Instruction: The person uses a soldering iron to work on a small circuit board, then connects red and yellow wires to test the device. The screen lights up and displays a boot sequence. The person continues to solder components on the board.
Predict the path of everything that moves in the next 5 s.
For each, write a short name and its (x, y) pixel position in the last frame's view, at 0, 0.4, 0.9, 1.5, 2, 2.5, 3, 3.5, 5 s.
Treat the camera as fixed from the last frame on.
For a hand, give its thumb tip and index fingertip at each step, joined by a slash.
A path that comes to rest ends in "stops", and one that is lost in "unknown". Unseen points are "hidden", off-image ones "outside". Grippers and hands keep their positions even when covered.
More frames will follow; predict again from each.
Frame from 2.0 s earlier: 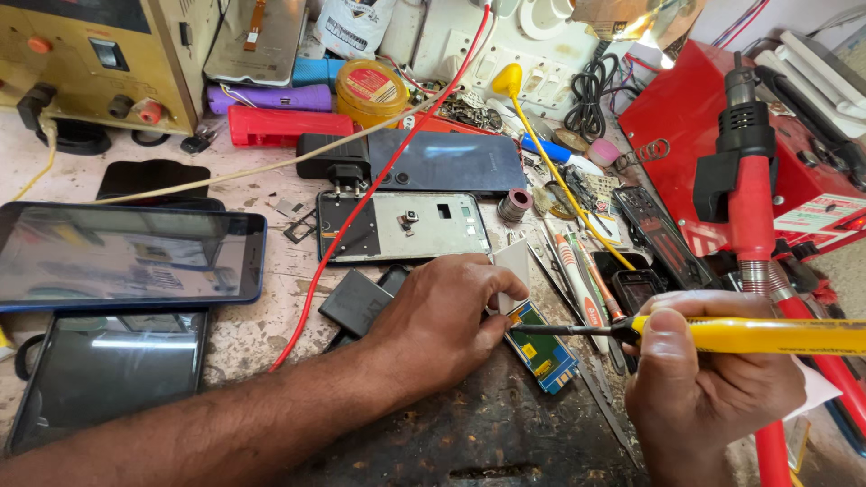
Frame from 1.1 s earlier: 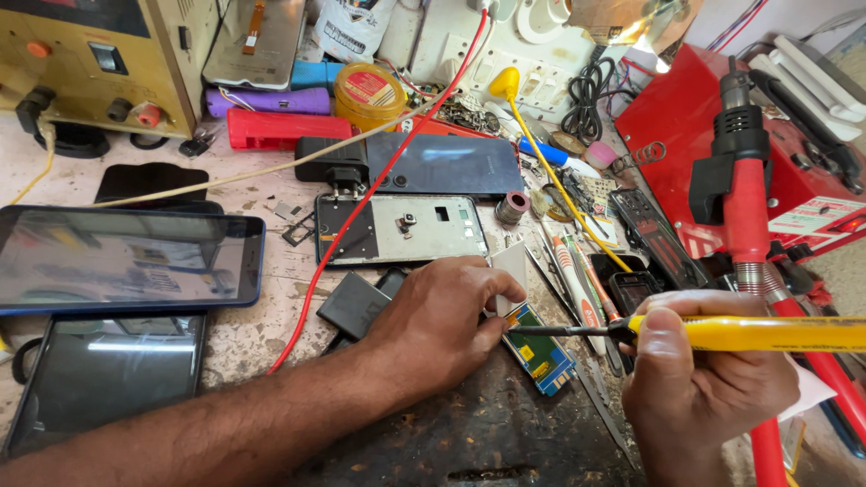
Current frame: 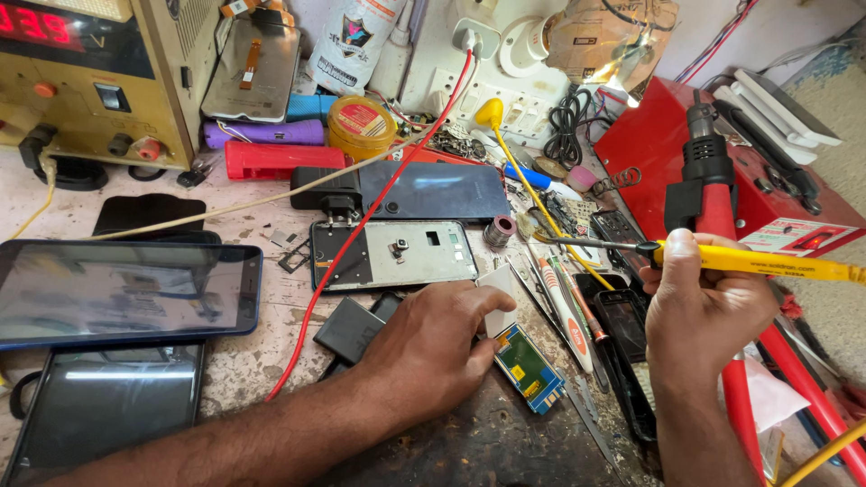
yellow soldering iron: (714, 257) (712, 260) (713, 260) (698, 323) (682, 320) stops
right hand: (683, 235)/(676, 239) (679, 235)/(671, 240) (682, 235)/(676, 240) (666, 305)/(656, 317) (643, 302)/(641, 311) stops

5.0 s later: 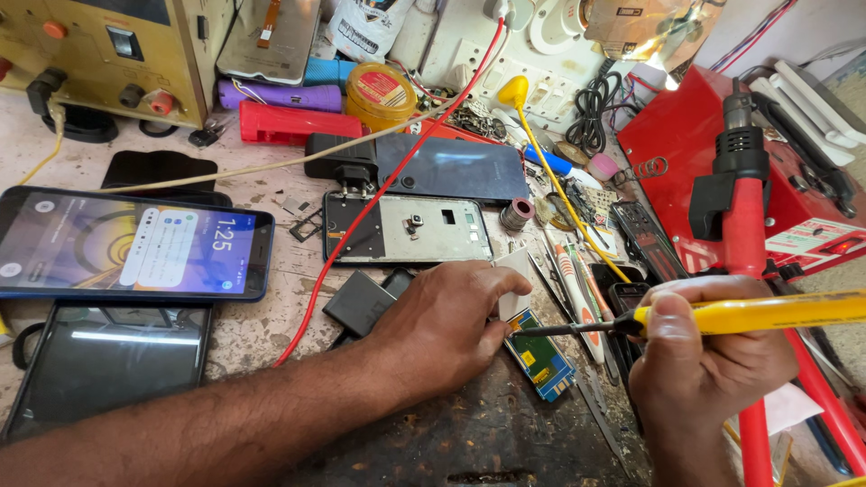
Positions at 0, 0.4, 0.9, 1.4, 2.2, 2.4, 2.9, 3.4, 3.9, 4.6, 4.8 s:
yellow soldering iron: (714, 317) (714, 318) (718, 320) (718, 324) (720, 325) (719, 324) (714, 322) (720, 323) (720, 323) (791, 335) (812, 342)
left hand: (502, 327)/(521, 292) (503, 326)/(524, 289) (500, 326)/(525, 291) (501, 325)/(525, 291) (514, 328)/(533, 290) (514, 329)/(533, 289) (510, 327)/(530, 290) (512, 328)/(530, 288) (511, 328)/(531, 287) (493, 321)/(526, 266) (493, 345)/(565, 287)
right hand: (678, 294)/(670, 306) (677, 292)/(669, 305) (681, 295)/(673, 307) (675, 301)/(675, 309) (674, 300)/(666, 316) (672, 301)/(665, 314) (673, 301)/(666, 314) (676, 295)/(668, 311) (679, 295)/(674, 304) (749, 304)/(729, 319) (781, 317)/(768, 324)

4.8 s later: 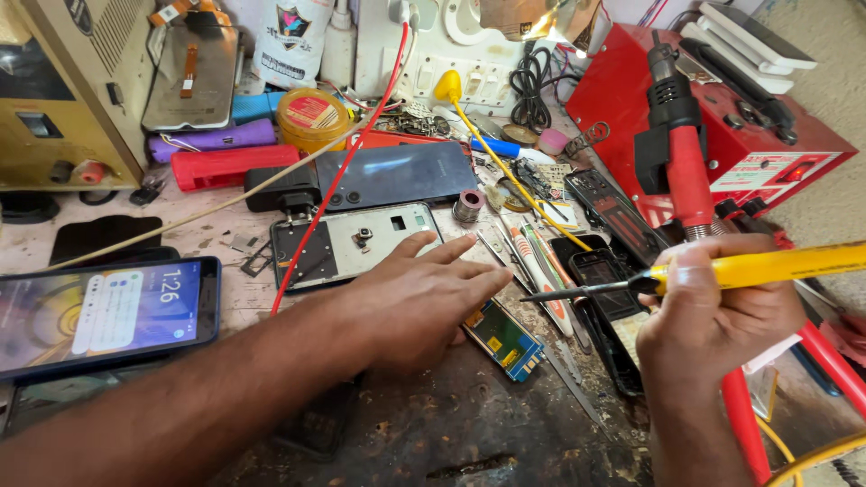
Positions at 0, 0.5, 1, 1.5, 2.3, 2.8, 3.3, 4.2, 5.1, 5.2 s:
yellow soldering iron: (728, 272) (758, 377) (628, 446) (596, 440) (589, 438) (585, 433) stops
small circuit board with attached screen: (501, 338) (498, 294) (503, 294) stops
left hand: (455, 339)/(511, 268) (471, 336)/(498, 264) (475, 312)/(492, 270) (473, 303)/(499, 275) stops
right hand: (697, 254)/(689, 263) (725, 351)/(716, 357) (606, 422)/(633, 412) (576, 421)/(615, 416) (566, 420)/(602, 413) (557, 412)/(599, 406) (563, 411)/(605, 403) (563, 409)/(604, 400) (563, 408)/(606, 399) (560, 412)/(600, 402)

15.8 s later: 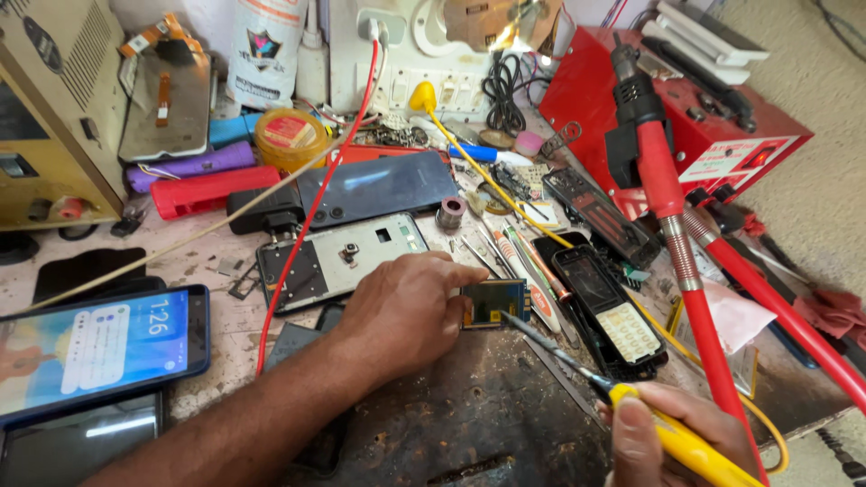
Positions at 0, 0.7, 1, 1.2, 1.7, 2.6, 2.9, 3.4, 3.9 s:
yellow soldering iron: (667, 432) (677, 88) (609, 123) (620, 139) stops
small circuit board with attached screen: (491, 303) (496, 319) (494, 320) (495, 320) (496, 335) (507, 364) (494, 362) (405, 227) (361, 214)
flat dark grey phone battery: (295, 345) (295, 345) (295, 345) (295, 345) (295, 345) (295, 345) (295, 345) (295, 345) (333, 360)
left hand: (460, 307)/(486, 280) (465, 361)/(494, 273) (437, 365)/(472, 276) (421, 358)/(446, 291) (414, 353)/(448, 290) (474, 420)/(532, 270) (464, 409)/(479, 328) (412, 272)/(392, 231) (367, 244)/(358, 213)
right hand: (632, 403)/(655, 392) (628, 101)/(647, 105) (570, 141)/(585, 144) (549, 210)/(607, 167) (514, 371)/(505, 298) (512, 404)/(526, 318) (502, 407)/(507, 332) (371, 425)/(379, 388) (340, 407)/(361, 360)

